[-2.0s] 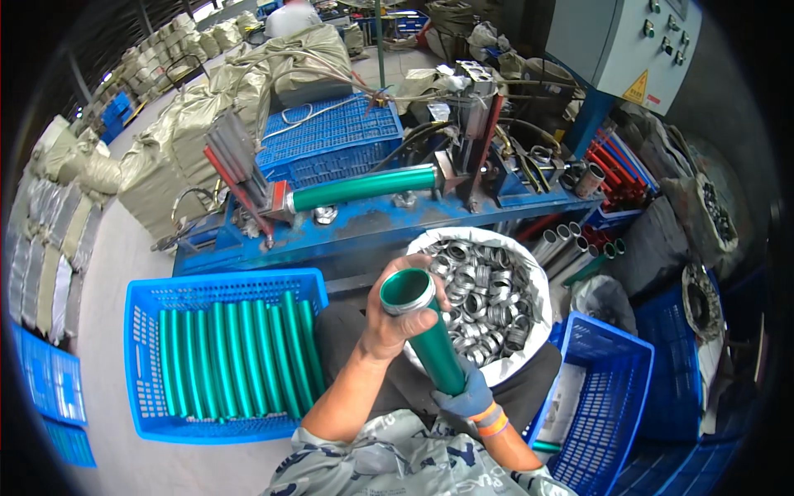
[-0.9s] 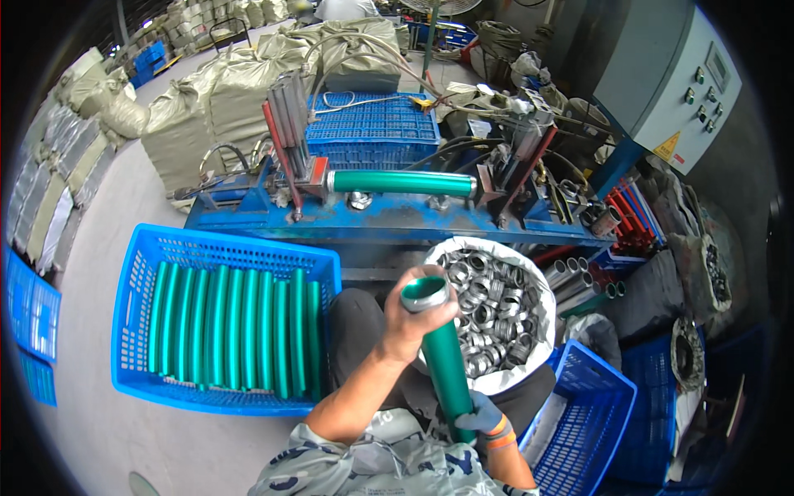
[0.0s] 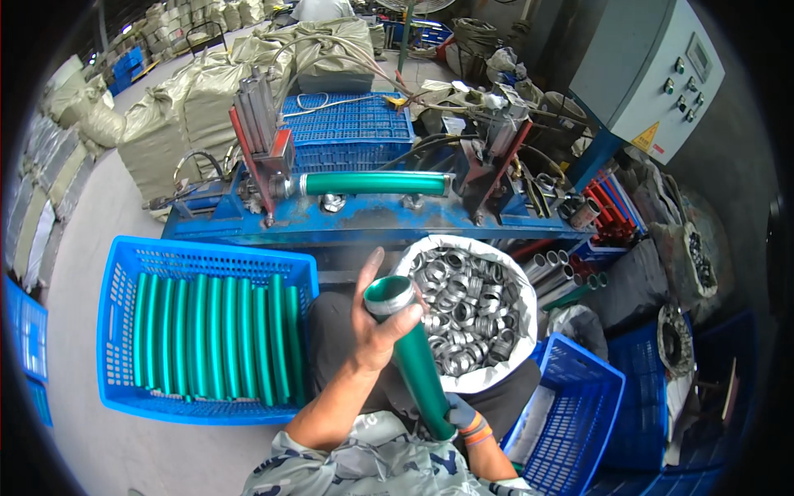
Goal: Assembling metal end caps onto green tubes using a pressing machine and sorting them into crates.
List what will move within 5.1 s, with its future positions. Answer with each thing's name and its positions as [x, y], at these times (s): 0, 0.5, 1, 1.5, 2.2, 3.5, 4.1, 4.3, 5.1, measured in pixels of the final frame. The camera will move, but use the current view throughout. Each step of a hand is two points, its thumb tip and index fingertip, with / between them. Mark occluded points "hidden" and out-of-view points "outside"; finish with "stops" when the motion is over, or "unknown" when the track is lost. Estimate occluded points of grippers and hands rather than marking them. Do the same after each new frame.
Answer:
green metal tube: [416, 360] [609, 385] [507, 455] [495, 469] stops
green metal tube: [376, 182] [376, 182] [376, 182] [376, 182] [376, 182] [469, 285] [498, 321] [430, 278] [478, 332]
left hand: [420, 310]/[385, 253] [396, 306]/[383, 286] [317, 290]/[304, 274] [345, 304]/[337, 286] [379, 205]/[366, 205] [521, 298]/[502, 251] [546, 358]/[563, 300] [521, 340]/[572, 300] [586, 354]/[562, 234]
right hand: [454, 418]/[423, 407] [553, 406]/[572, 387] [485, 446]/[479, 456] [489, 457]/[481, 468] [532, 426]/[527, 427] [465, 344]/[491, 307] [495, 340]/[503, 312] [562, 324]/[538, 315] [461, 387]/[471, 333]

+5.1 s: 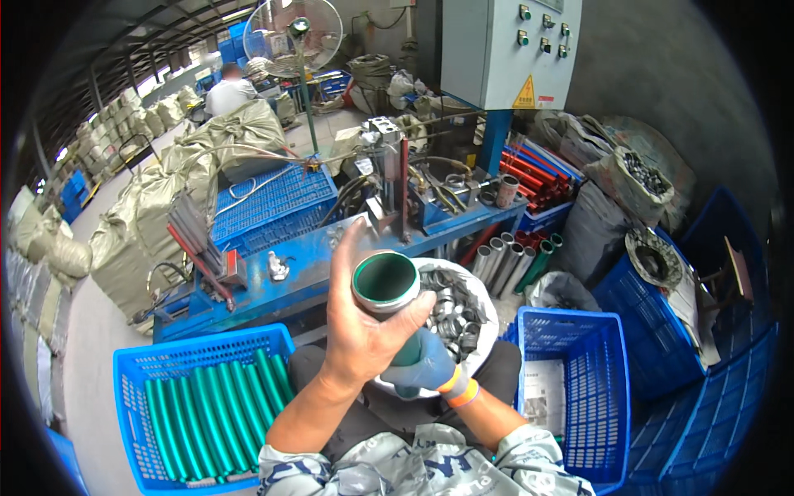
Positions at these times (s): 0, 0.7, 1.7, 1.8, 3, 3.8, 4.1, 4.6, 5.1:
green metal tube: [397, 329] [401, 302] [387, 323] [388, 324] [525, 370] [534, 346] stops
green metal tube: [273, 392] [273, 392] [273, 392] [273, 392] [273, 392] [273, 392] [281, 385] [246, 367] [333, 329]
left hand: [432, 305]/[365, 225] [467, 382]/[487, 355] [353, 311]/[334, 289] [353, 312]/[336, 290] [272, 346]/[260, 338] [274, 427]/[254, 427] [304, 419]/[286, 423] [277, 388]/[266, 388] [325, 371]/[312, 344]
right hand: [389, 375]/[384, 330] [403, 338]/[392, 306] [408, 376]/[402, 326] [408, 377]/[403, 327] [521, 365]/[520, 376] [547, 326]/[542, 322] [425, 345]/[425, 326] [409, 379]/[415, 371] [431, 342]/[429, 339]

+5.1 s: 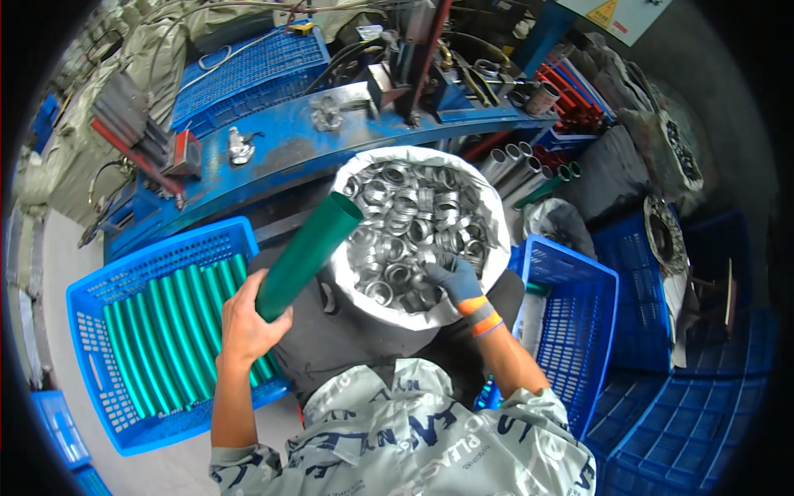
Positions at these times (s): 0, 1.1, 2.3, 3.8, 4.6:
green metal tube: [295, 269] [326, 307] [286, 298] [293, 305] [290, 250]
silver threaded end cap: [429, 262] [403, 260] [163, 255] [152, 314] [190, 284]
silver threaded end cap: hidden hidden [428, 272] [405, 289] [383, 224]
left hand: [287, 310]/[269, 271] [309, 329]/[309, 291] [239, 285]/[265, 271] [250, 307]/[262, 288] [244, 264]/[268, 243]
right hand: [428, 267]/[425, 259] [428, 253]/[427, 220] [467, 266]/[429, 253] [403, 312]/[402, 264] [420, 274]/[422, 247]

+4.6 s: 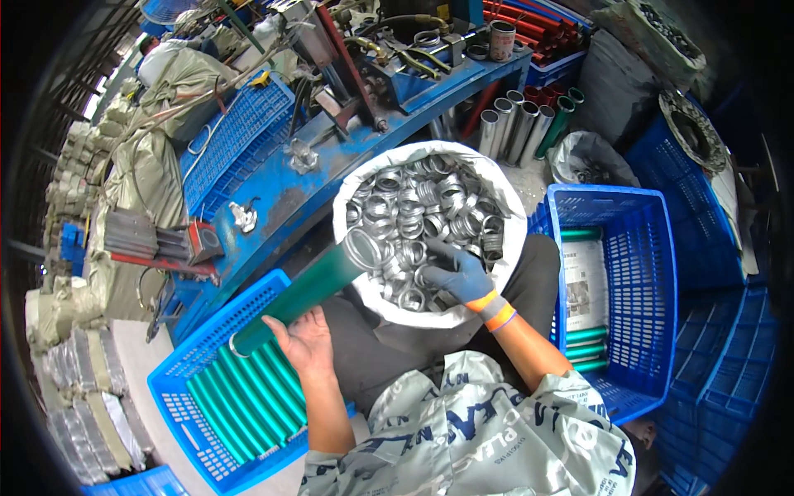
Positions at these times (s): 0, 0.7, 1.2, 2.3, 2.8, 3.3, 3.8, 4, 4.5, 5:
green metal tube: [301, 294] [283, 234] [257, 178] [265, 173] stops
green metal tube: hidden hidden hidden [299, 356] [289, 366] [293, 347] [300, 322] [324, 353] [329, 350] [316, 350]
silver threaded end cap: [237, 345] [217, 281] [197, 236] [213, 230] stops
silver threaded end cap: [362, 248] [347, 189] [319, 123] stops
silver threaded end cap: hidden hidden hidden hidden hidden hidden [424, 289] [420, 293] [414, 295] [327, 268]
left hand: [266, 320]/[284, 294] [247, 257]/[266, 235] [254, 171]/[260, 171] [277, 331]/[269, 334] [315, 357]/[300, 362] [313, 347]/[302, 347] [308, 355]/[285, 322] [318, 371]/[310, 333] [328, 369]/[324, 331] [345, 392]/[346, 349]
right hand: [429, 276]/[428, 246] [431, 271]/[433, 253] [426, 277]/[429, 256] [425, 305]/[428, 292] [432, 312]/[426, 298] [450, 260]/[446, 266] [453, 282]/[422, 255] [430, 303]/[418, 259] [419, 304]/[408, 271] [475, 234]/[478, 209]

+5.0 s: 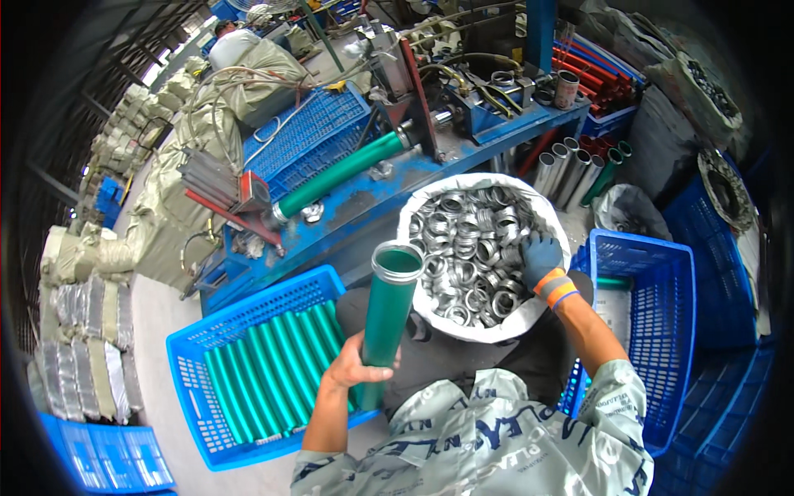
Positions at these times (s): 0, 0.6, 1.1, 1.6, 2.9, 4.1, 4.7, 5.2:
green metal tube: [383, 325] [338, 317] [367, 319] [395, 312] [375, 302] [392, 310] [393, 307] [381, 311]
silver threaded end cap: [397, 262] [285, 229] [253, 292] [285, 326] [284, 335] [274, 342] [276, 345] [285, 343]
silver threaded end cap: hidden hidden [501, 269] [502, 284] [448, 276] [461, 291] [461, 283] [449, 288]
left hand: [390, 376]/[397, 339] [361, 334]/[360, 296] [326, 314]/[343, 299] [339, 319]/[355, 304] [333, 315]/[348, 298] [333, 333]/[343, 316] stops
right hand: [523, 262]/[528, 239] [530, 270]/[540, 260] [514, 262]/[501, 263] [528, 287]/[499, 270] [491, 294]/[498, 264] [476, 283]/[460, 265] [475, 279]/[465, 288] [597, 258]/[579, 239]

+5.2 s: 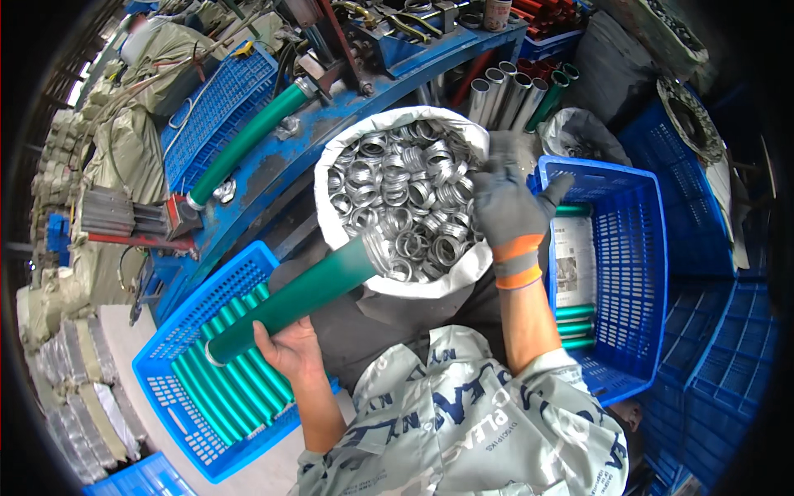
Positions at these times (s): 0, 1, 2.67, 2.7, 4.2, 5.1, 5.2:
green metal tube: [295, 299] [301, 299] [281, 317] [281, 317] [277, 316] [187, 325] [186, 308]
silver threaded end cap: [213, 353] [221, 347] [191, 369] [191, 368] [203, 330] [172, 405] [170, 390]
silver threaded end cap: [378, 249] [373, 253] [379, 258] [378, 258] [379, 310] [205, 241] [206, 227]
left hand: [256, 329]/[266, 303] [256, 324]/[269, 300] [260, 334]/[259, 311] [261, 334]/[259, 311] [161, 362]/[154, 329] [176, 364]/[182, 340] [173, 350]/[180, 329]
right hand: [556, 194]/[532, 173] [402, 280]/[429, 217] [377, 285]/[363, 232] [376, 285]/[361, 231] [416, 248]/[400, 256] [237, 152]/[220, 116] [264, 127]/[247, 101]

